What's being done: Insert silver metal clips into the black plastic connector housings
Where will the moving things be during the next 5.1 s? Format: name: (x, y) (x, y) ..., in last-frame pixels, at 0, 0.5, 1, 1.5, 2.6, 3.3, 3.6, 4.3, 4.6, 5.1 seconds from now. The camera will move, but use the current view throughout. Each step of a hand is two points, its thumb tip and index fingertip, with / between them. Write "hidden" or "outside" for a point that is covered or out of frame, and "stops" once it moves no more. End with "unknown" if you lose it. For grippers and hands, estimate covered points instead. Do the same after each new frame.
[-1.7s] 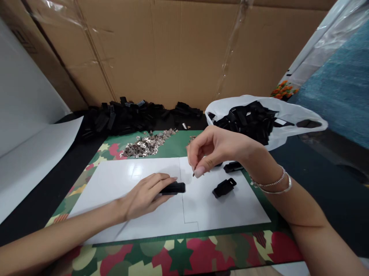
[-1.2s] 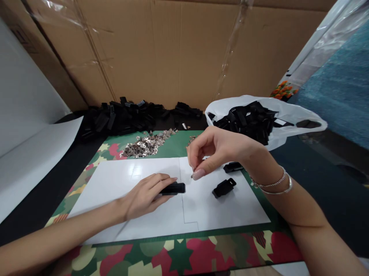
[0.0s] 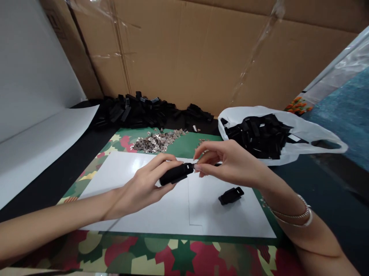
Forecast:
black plastic connector housing: (176, 173) (176, 176) (175, 169) (176, 176) (172, 178) (170, 175) (170, 174) (171, 173) (171, 173) (171, 167)
left hand: (172, 177)/(184, 166) (170, 178)/(185, 168) (176, 174)/(185, 163) (183, 175)/(187, 178) (187, 176)/(184, 182) (180, 177)/(181, 178) (180, 177)/(180, 177) (181, 178)/(178, 177) (176, 176)/(177, 177) (179, 172)/(180, 161)
right hand: (200, 168)/(197, 165) (197, 169)/(194, 165) (193, 179)/(185, 162) (188, 180)/(186, 175) (184, 199)/(185, 175) (190, 194)/(188, 183) (186, 186)/(187, 181) (185, 185)/(189, 182) (184, 183)/(190, 185) (186, 176)/(189, 176)

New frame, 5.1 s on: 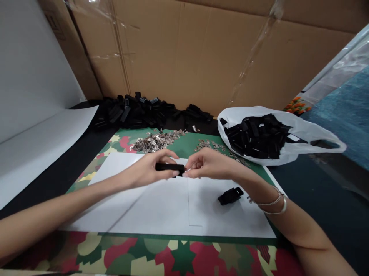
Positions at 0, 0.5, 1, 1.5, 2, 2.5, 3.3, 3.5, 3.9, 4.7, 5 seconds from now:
black plastic connector housing: (170, 168) (157, 159) (157, 171) (161, 183) (162, 185) (165, 192) stops
small silver metal clip: hidden hidden (179, 153) (180, 172) (177, 178) (177, 182) (177, 183) (178, 182) (178, 183) hidden hidden
left hand: (178, 172)/(179, 162) (164, 145)/(168, 154) (169, 158)/(171, 172) (174, 165)/(174, 185) (174, 164)/(169, 186) (180, 172)/(173, 192) (176, 180)/(173, 193) (176, 178)/(176, 191) (178, 174)/(170, 192) (178, 185)/(167, 201) (181, 185)/(166, 199)
right hand: (185, 176)/(189, 176) (173, 143)/(169, 144) (181, 151)/(183, 152) (183, 175)/(182, 166) (179, 181)/(173, 169) (179, 187)/(172, 171) (175, 188)/(184, 194) (179, 188)/(186, 196) (178, 188)/(186, 195) (179, 200)/(177, 192) (179, 193)/(175, 188)

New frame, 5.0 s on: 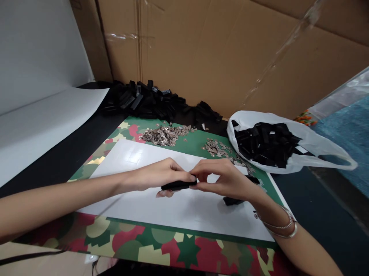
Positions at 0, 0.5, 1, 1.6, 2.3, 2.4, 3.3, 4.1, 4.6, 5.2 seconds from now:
black plastic connector housing: (179, 185) (180, 184) (184, 183) (182, 183) (184, 192) (184, 191) (184, 182) hidden hidden hidden
black plastic connector housing: (229, 168) (229, 168) (229, 168) (229, 168) (229, 168) (229, 168) (229, 168) (229, 168) (229, 168) (188, 175)
left hand: (199, 180)/(182, 191) (201, 182)/(188, 197) (199, 183)/(187, 192) (198, 182)/(191, 197) (197, 195)/(186, 205) (197, 194)/(186, 204) (194, 186)/(187, 191) (192, 161)/(190, 151) (193, 169)/(191, 169) (193, 173)/(198, 175)
right hand: (195, 187)/(189, 182) (195, 187)/(192, 181) (195, 190)/(193, 183) (202, 215)/(197, 193) (195, 212)/(199, 216) (193, 212)/(202, 215) (193, 201)/(202, 200) (285, 130)/(292, 127) (247, 160)/(247, 158) (192, 183)/(191, 170)

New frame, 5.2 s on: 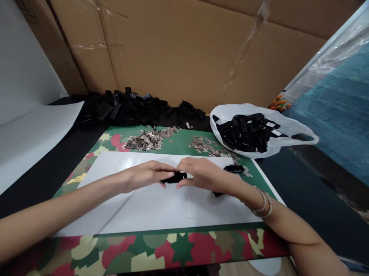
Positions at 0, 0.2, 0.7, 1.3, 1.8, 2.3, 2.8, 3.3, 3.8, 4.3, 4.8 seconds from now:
black plastic connector housing: (174, 177) (175, 178) (179, 181) (169, 173) (169, 168) (171, 173) (160, 169) (159, 170) (159, 169) (159, 167) (174, 171)
small silver metal clip: hidden hidden hidden hidden hidden hidden (211, 139) (211, 137) (204, 137) (196, 147) (199, 181)
left hand: (177, 175)/(183, 176) (175, 177)/(182, 176) (177, 180)/(185, 174) (166, 172)/(172, 173) (160, 173)/(168, 176) (163, 176)/(178, 179) (160, 178)/(177, 176) (160, 178)/(174, 179) (164, 146)/(165, 170) (166, 149)/(168, 160) (178, 174)/(179, 167)
right hand: (178, 184)/(177, 172) (203, 148)/(200, 146) (211, 149)/(208, 151) (205, 144)/(206, 141) (204, 143)/(208, 142) (205, 146)/(210, 145) (208, 138)/(215, 140) (211, 137)/(215, 141) (203, 137)/(207, 142) (199, 148)/(196, 149) (201, 185)/(198, 178)

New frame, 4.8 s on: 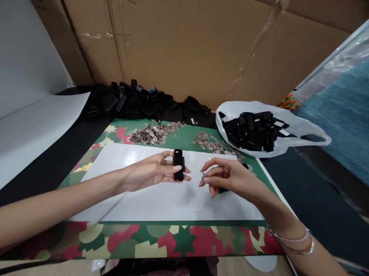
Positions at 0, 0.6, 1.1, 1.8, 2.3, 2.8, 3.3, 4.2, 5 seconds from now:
black plastic connector housing: (178, 165) (183, 174) (184, 176) (181, 172) (181, 173) (176, 185) (178, 184) stops
small silver metal clip: (204, 176) (189, 186) (190, 187) hidden hidden hidden hidden hidden hidden
left hand: (183, 168)/(183, 161) (191, 176)/(188, 177) (193, 178)/(187, 176) (190, 176)/(185, 171) (186, 159)/(184, 162) (193, 189)/(187, 194) (194, 187)/(188, 195) (194, 187)/(188, 194) (192, 186)/(189, 176)
right hand: (205, 179)/(202, 173) (196, 191)/(189, 183) (199, 192)/(189, 189) (183, 197)/(192, 181) (191, 182)/(191, 173) (187, 190)/(184, 184) (187, 191)/(185, 184) (188, 191)/(187, 183) (192, 188)/(186, 185)

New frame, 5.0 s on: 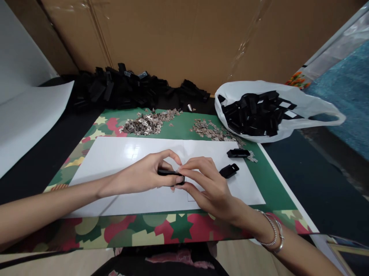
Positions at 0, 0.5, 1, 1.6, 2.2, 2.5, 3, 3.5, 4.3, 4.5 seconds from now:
black plastic connector housing: (171, 176) (172, 180) (171, 182) (172, 182) (172, 170) (164, 171) (168, 163) (174, 163) (148, 156) (138, 159)
small silver metal clip: hidden hidden hidden hidden hidden hidden (168, 125) (211, 144) (161, 148) (159, 143)
left hand: (185, 177)/(183, 167) (185, 183)/(183, 166) (182, 188)/(184, 178) (178, 188)/(181, 185) (179, 176)/(185, 165) (175, 170)/(180, 171) (163, 176)/(180, 154) (164, 172)/(180, 154) (159, 138)/(156, 155) (162, 146)/(152, 158)
right hand: (185, 180)/(178, 176) (177, 202)/(183, 192) (181, 203)/(192, 198) (183, 193)/(189, 192) (187, 186)/(190, 187) (183, 132)/(177, 134) (168, 124)/(170, 126) (209, 138)/(209, 140) (169, 147)/(168, 146) (164, 144)/(163, 144)

